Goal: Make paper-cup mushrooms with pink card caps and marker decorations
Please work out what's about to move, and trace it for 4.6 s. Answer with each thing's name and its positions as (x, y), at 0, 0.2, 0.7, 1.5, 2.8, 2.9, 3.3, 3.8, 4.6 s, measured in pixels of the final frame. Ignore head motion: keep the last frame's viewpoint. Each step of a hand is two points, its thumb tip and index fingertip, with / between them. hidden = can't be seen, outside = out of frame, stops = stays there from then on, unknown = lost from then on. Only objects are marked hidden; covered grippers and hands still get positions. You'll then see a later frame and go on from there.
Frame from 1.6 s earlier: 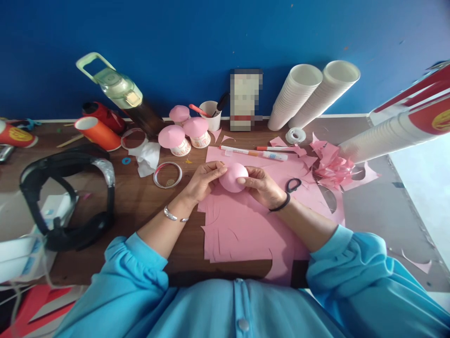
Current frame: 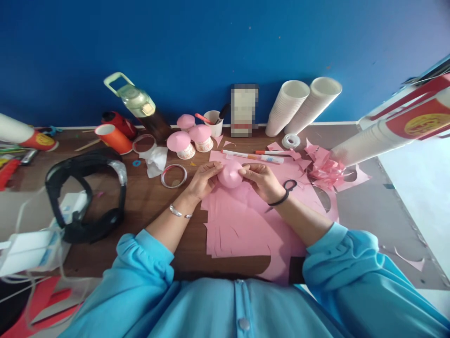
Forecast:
pink paper cone cap: (231, 175) (227, 172) (201, 176) (182, 186) stops
black-handled scissors: (287, 190) (287, 190) (287, 190) (287, 190) (287, 190) (270, 196) (317, 174) (290, 195) (278, 190)
pink card sheet with cutouts: (263, 223) (263, 223) (263, 223) (263, 223) (263, 223) (261, 217) (252, 208) (249, 203) (253, 204)
left hand: (223, 165)/(220, 171) (218, 163)/(217, 168) (196, 167)/(193, 168) (170, 183)/(174, 177) (216, 191)/(227, 184) (216, 191)/(223, 188) (217, 180)/(212, 178) (232, 182)/(228, 183) (251, 227)/(258, 201)
right hand: (240, 171)/(242, 176) (243, 165)/(240, 176) (243, 199)/(243, 200) (247, 214)/(244, 217) (282, 193)/(279, 194) (282, 192)/(281, 194) (326, 178)/(318, 177) (298, 194)/(287, 193) (283, 185)/(274, 186)

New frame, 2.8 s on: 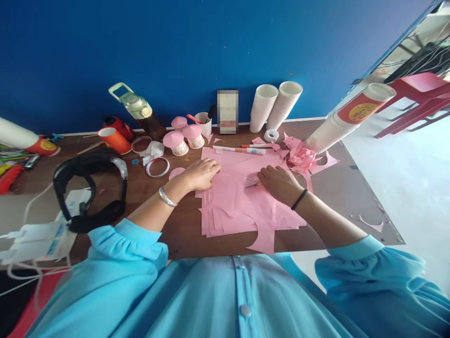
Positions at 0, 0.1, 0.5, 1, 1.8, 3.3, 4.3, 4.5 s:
black-handled scissors: (256, 184) (257, 184) (290, 159) (268, 176) (258, 173) (267, 173) stops
pink card sheet with cutouts: (246, 197) (247, 198) (235, 186) (235, 186) (241, 190) stops
white paper cup: hidden hidden hidden hidden hidden hidden (220, 164) (227, 171)
left hand: (208, 181)/(217, 175) (207, 181)/(214, 178) (207, 168)/(203, 167) (221, 171)/(218, 172) (240, 210)/(245, 188) unknown
right hand: (265, 179)/(263, 181) (264, 178)/(264, 180) (295, 160)/(289, 160) (274, 174)/(266, 175) (264, 172)/(258, 174) (261, 93)/(262, 94) (237, 172)/(240, 180) (249, 167)/(247, 171)

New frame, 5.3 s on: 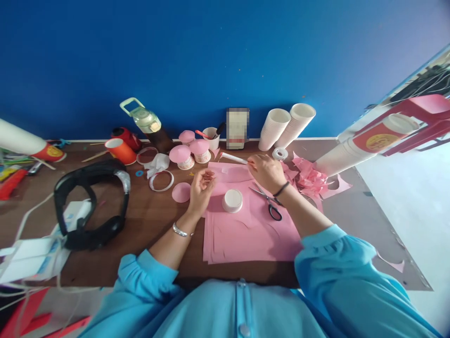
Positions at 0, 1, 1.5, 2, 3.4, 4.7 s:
white marker with orange end: (234, 159) (242, 189) (242, 189) (242, 189) (242, 189) (240, 172)
orange marker cap: (247, 168) (247, 168) hidden hidden hidden (224, 173)
white glue tube with blue label: hidden (260, 165) (242, 176) (243, 177) (266, 167) (266, 167)
left hand: (217, 179)/(212, 171) (227, 173)/(228, 169) (239, 178)/(238, 173) (239, 180)/(240, 171) (239, 213)/(234, 181) (228, 175)/(228, 173)
right hand: (250, 164)/(247, 164) (264, 168)/(259, 166) (248, 178)/(242, 175) (248, 177)/(244, 176) (251, 188)/(243, 184) (252, 173)/(248, 171)

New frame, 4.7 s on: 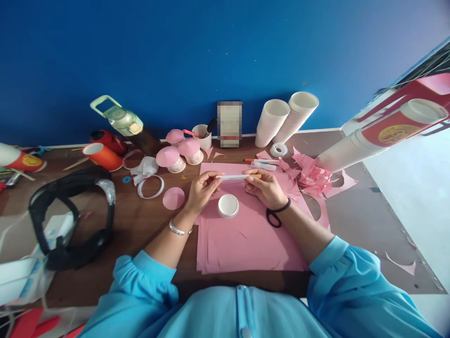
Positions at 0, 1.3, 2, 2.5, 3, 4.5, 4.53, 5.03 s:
white paper cup: (228, 206) (228, 206) (228, 206) (228, 206) (228, 206) (229, 192) (229, 192) (236, 197)
white marker with orange end: (234, 177) (240, 179) (268, 163) (264, 187) (279, 176) (252, 195) (252, 195) (260, 198)
orange marker cap: (217, 177) (219, 184) (220, 177) (227, 177) (225, 177) hidden hidden hidden
left hand: (222, 178)/(222, 175) (230, 183)/(231, 179) (225, 180)/(226, 178) stops
right hand: (248, 176)/(244, 173) (232, 188)/(229, 173) (266, 161)/(257, 162) (263, 204)/(258, 195) (283, 190)/(273, 184) (233, 221)/(244, 187) (232, 220)/(244, 188) (239, 219)/(252, 191)

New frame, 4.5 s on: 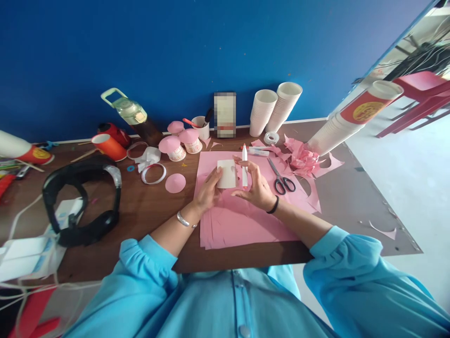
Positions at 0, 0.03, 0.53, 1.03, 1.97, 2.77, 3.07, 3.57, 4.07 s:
white paper cup: (226, 174) (226, 174) (232, 176) (232, 174) (233, 177) stops
white marker with orange end: (245, 166) (245, 166) (252, 169) (255, 167) (276, 197) (273, 182) (280, 201) (269, 197) (268, 206)
right hand: (229, 194)/(239, 164) (229, 194)/(238, 165) (235, 194)/(246, 167) (238, 194)/(249, 168) (259, 193)/(256, 188) (256, 179)/(255, 178) (257, 194)/(257, 193) (250, 192)/(249, 192) (248, 194)/(247, 196)

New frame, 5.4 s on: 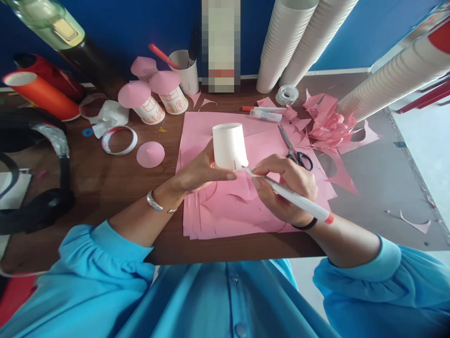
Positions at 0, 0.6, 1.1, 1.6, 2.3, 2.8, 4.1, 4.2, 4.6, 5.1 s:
white marker with orange end: (290, 195) (287, 180) (295, 195) (289, 192) (283, 196) stops
left hand: (238, 178)/(238, 137) (240, 182)/(245, 153) (239, 181)/(242, 155) (237, 183)/(240, 148) (241, 183)/(241, 142) (240, 180)/(243, 145) (240, 182)/(243, 148) (241, 182)/(244, 147) (240, 183)/(243, 146) (241, 183)/(243, 142)
right hand: (254, 175)/(253, 179) (254, 175)/(255, 167) (252, 181)/(251, 179) stops

